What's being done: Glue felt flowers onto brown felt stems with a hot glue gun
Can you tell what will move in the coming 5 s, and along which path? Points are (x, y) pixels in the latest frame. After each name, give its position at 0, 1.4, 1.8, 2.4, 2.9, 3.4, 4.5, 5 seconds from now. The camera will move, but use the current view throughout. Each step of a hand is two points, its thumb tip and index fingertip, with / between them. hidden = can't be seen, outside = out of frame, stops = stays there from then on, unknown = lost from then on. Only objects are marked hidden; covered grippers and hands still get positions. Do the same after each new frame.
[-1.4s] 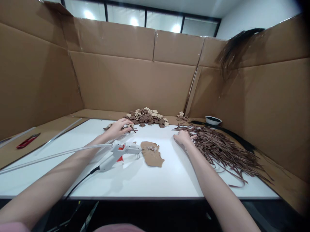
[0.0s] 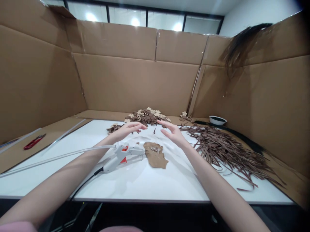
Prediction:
brown felt stem strip: (155, 130) (151, 138) (154, 138) (156, 139) (149, 141) (149, 140) (145, 135) (147, 137)
left hand: (142, 126)/(147, 129) (142, 125)/(147, 136) (142, 124)/(146, 135) (145, 129)/(147, 134) (148, 133)/(147, 130) (147, 133)/(146, 130) (144, 130)/(143, 126) (143, 129)/(143, 126)
right hand: (161, 130)/(158, 121) (151, 137)/(149, 137) (154, 136)/(153, 137) (155, 133)/(154, 133) (147, 137)/(150, 133) (147, 138)/(150, 134) (148, 141)/(149, 136) (150, 135)/(149, 135)

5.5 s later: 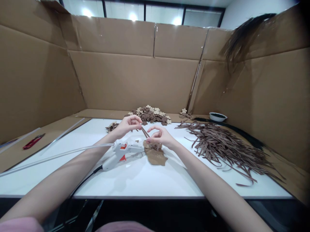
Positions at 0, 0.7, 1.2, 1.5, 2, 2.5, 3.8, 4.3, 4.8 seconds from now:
brown felt stem strip: (145, 133) (149, 136) (152, 135) (152, 134) (153, 134) (153, 134) (154, 134) (154, 133) (150, 134)
beige felt flower: hidden hidden hidden hidden hidden hidden (136, 135) (132, 131) (141, 125)
small pile of felt flowers with stems: (114, 128) (114, 128) (114, 128) (120, 127) (120, 130) (108, 132) (102, 131) stops
left hand: (143, 126)/(141, 123) (147, 130)/(146, 126) (137, 122)/(137, 121) (138, 126)/(138, 121) (132, 131)/(133, 123) (116, 135)/(118, 125) (138, 135)/(139, 134) (138, 136)/(136, 134) (144, 126)/(144, 123)
right hand: (148, 140)/(149, 133) (146, 134)/(147, 137) (149, 133)/(151, 135) (150, 133)/(151, 135) (150, 132)/(152, 135) (151, 132)/(152, 135) (151, 132)/(152, 134) (151, 132)/(152, 134) (147, 132)/(148, 135)

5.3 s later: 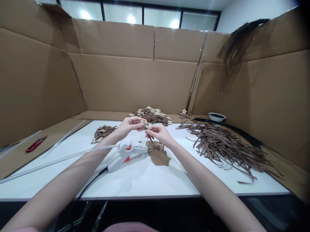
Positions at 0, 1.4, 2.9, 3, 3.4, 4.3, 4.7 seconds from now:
left hand: (145, 125)/(146, 122) (149, 128)/(150, 125) (147, 125)/(146, 124) (147, 125)/(146, 124) (149, 127)/(148, 126) stops
right hand: (145, 132)/(147, 134) (146, 131)/(148, 134) (146, 136)/(148, 137) (146, 136)/(148, 137) (147, 132)/(148, 127) stops

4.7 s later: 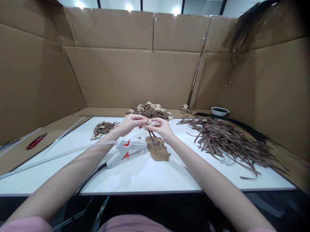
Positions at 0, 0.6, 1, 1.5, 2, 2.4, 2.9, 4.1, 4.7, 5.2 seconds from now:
white hot glue gun: (126, 149) (126, 149) (126, 149) (126, 149) (126, 147) (140, 126) (138, 131) stops
brown felt stem strip: (151, 134) (151, 134) (154, 133) (155, 133) (159, 134) (171, 132) (170, 134) stops
beige felt flower: (150, 122) (149, 121) (150, 122) (152, 122) (156, 124) (171, 120) (169, 123) (169, 126) stops
left hand: (148, 122)/(150, 122) (148, 122)/(150, 121) (142, 118)/(145, 117) (107, 151)/(118, 141) (130, 157)/(132, 153) (146, 136)/(146, 132) (145, 140)/(144, 137) (146, 141)/(144, 139) (146, 140)/(142, 140) (146, 141)/(142, 141)
right hand: (146, 128)/(148, 122) (146, 128)/(148, 123) (149, 127)/(149, 122) (152, 126)/(152, 123) (156, 129)/(154, 125) (169, 126)/(170, 123) (169, 129)/(168, 124) (168, 132)/(167, 128) stops

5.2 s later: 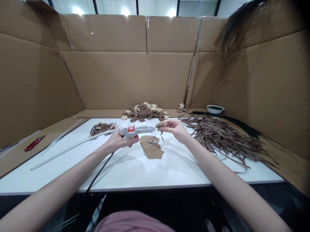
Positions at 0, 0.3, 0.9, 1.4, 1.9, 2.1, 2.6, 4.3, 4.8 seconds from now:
white hot glue gun: (130, 131) (129, 131) (129, 131) (128, 131) (128, 130) (128, 130) (127, 130) (118, 146) (117, 147)
brown felt stem strip: (161, 134) (161, 134) (162, 133) (162, 133) (162, 134) (162, 134) (163, 134) (172, 141) (172, 142)
beige felt flower: (162, 124) (161, 124) (162, 122) (162, 123) (162, 123) (162, 124) (161, 123) (164, 133) (164, 133)
left hand: (139, 139)/(135, 140) (139, 139)/(135, 140) (138, 139)/(135, 139) (138, 139)/(135, 140) (138, 139)/(135, 140) (138, 139)/(135, 140) (138, 139)/(137, 138) (120, 155)/(123, 151) unknown
right hand: (161, 130)/(160, 125) (161, 130)/(160, 125) (161, 129)/(159, 124) (161, 129)/(160, 124) (161, 130)/(160, 125) (161, 130)/(160, 126) (161, 130)/(161, 127) (166, 138)/(169, 136) (166, 138)/(169, 137)

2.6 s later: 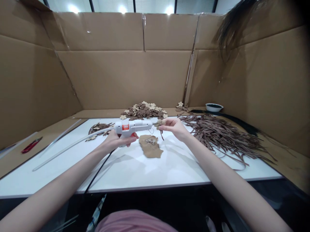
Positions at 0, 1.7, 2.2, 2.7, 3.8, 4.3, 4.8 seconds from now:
white hot glue gun: (125, 130) (116, 146) stops
brown felt stem strip: (161, 133) (171, 140) (171, 141) (171, 141) (165, 141) (147, 132) (145, 132)
beige felt flower: (159, 122) (163, 132) (163, 133) (162, 133) (158, 132) (140, 125) (138, 126)
small brown felt piece: hidden (133, 137) (133, 137) (133, 137) (137, 129) (136, 124) (136, 124)
left hand: (136, 139)/(135, 138) (119, 155)/(122, 151) unknown
right hand: (160, 129)/(160, 126) (165, 137)/(168, 135) (165, 137)/(168, 136) (165, 138)/(166, 136) (159, 137)/(162, 136) (140, 130)/(142, 123) (138, 130)/(142, 120)

